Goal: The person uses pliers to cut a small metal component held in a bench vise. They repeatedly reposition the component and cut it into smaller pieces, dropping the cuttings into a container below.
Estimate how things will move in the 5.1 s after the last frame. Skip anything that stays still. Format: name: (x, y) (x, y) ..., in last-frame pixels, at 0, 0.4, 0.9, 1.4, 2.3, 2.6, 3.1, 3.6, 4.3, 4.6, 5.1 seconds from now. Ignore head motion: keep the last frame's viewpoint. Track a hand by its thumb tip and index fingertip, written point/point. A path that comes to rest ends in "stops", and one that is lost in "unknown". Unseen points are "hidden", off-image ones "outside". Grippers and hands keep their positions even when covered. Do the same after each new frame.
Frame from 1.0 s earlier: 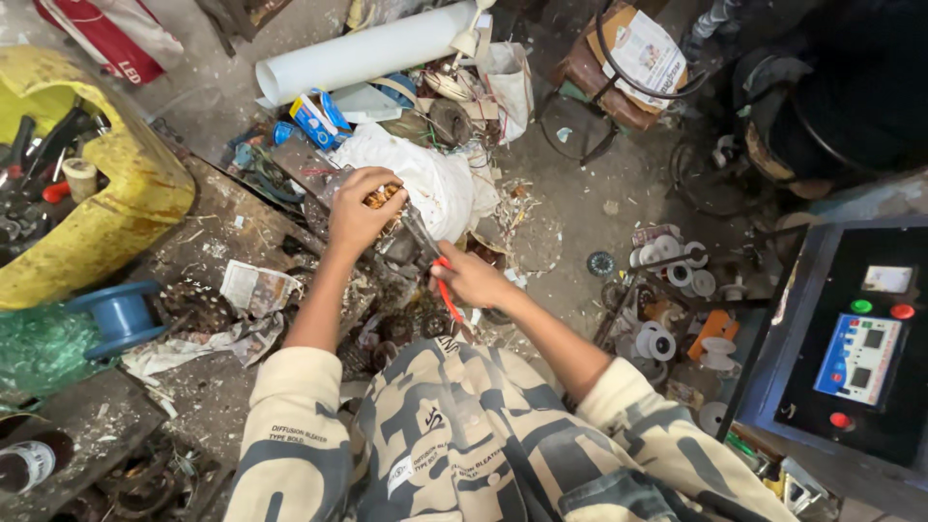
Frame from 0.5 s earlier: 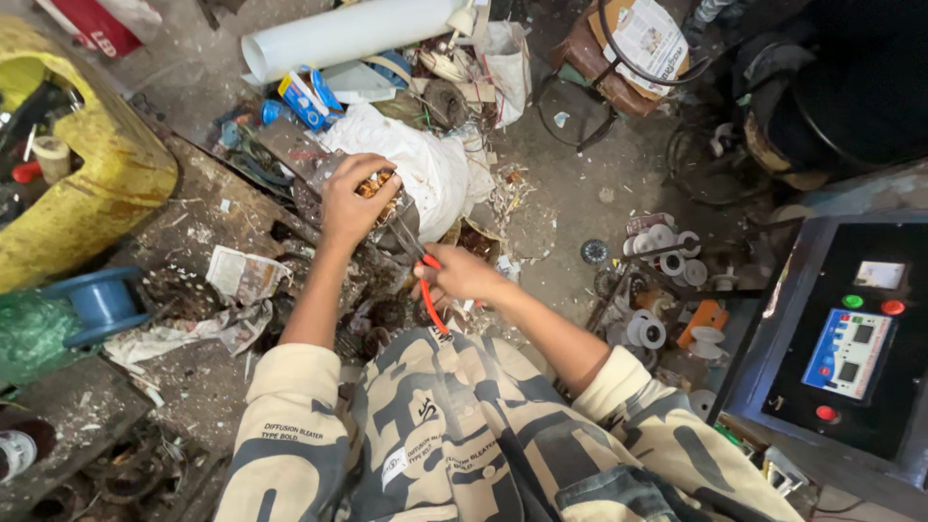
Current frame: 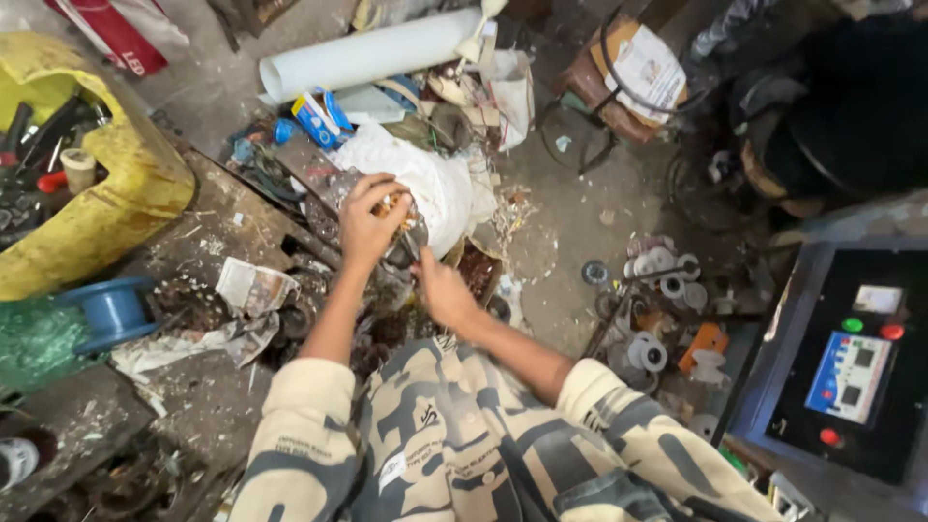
red-handled cutting pliers: (415, 252) (435, 291) (438, 280) (422, 254) (439, 274) (429, 272) (421, 282) (425, 283) (426, 294) (419, 289) (453, 256)
bunch of copper wire windings: (389, 204) (394, 207) (402, 209) (402, 216) (405, 208) (387, 220) (377, 231) (365, 233) (337, 241) (328, 248) (323, 244)
left hand: (410, 197)/(404, 185) (401, 187)/(392, 181) (407, 188)/(407, 181) (404, 182)/(400, 178) (429, 202)/(420, 187) (404, 208)/(394, 194) (397, 224)/(381, 208) (394, 221)/(367, 205) (320, 208)/(313, 198) (281, 214)/(289, 201) (280, 210)/(292, 195)
right hand: (410, 266)/(421, 243) (429, 299)/(424, 295) (433, 285)/(431, 285) (425, 268)/(426, 244) (425, 278)/(411, 278) (419, 275)/(417, 272) (404, 291)/(398, 292) (415, 286)/(410, 276) (408, 298)/(398, 292) (396, 283)/(385, 275) (388, 278)/(366, 207)

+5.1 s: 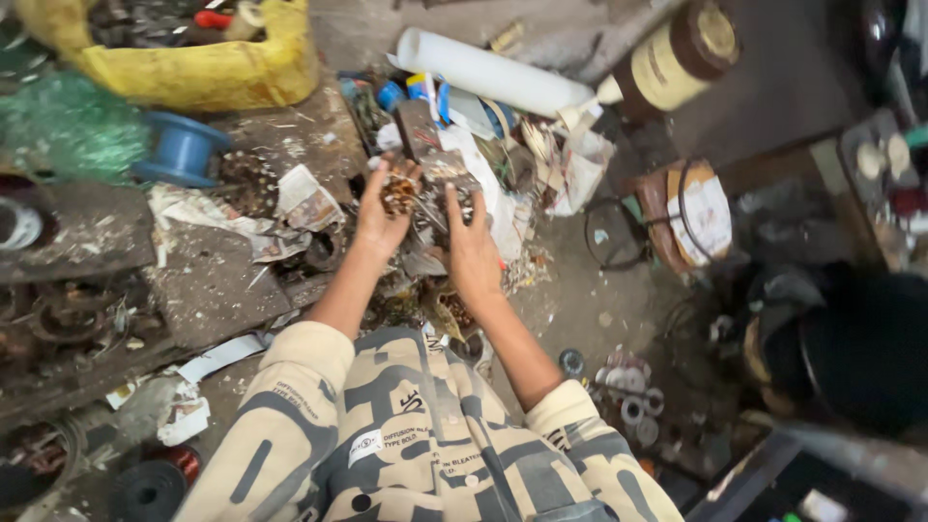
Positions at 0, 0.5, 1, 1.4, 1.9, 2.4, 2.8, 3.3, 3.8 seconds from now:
red-handled cutting pliers: (499, 265) hidden hidden hidden hidden (478, 255) (531, 343) (517, 356) (485, 335)
bunch of copper wire windings: (397, 193) (219, 313) outside hidden hidden hidden hidden hidden hidden
round slotted metal stator: (442, 207) (473, 162) (457, 162) (468, 157) (460, 198) (446, 224) (441, 202) (445, 205) (362, 231)
left hand: (383, 144)/(397, 138) (192, 286)/(193, 251) outside outside (249, 293)/(270, 288) (423, 208)/(420, 186) (440, 222)/(467, 204) (464, 214)/(456, 183) (369, 227)/(365, 214)
right hand: (430, 253)/(453, 183) (436, 217)/(455, 146) (387, 232)/(402, 151) (401, 206)/(423, 133) (420, 242)/(463, 168) (429, 257)/(492, 194) (509, 319)/(524, 312) (512, 352)/(519, 337) (480, 345)/(483, 314)

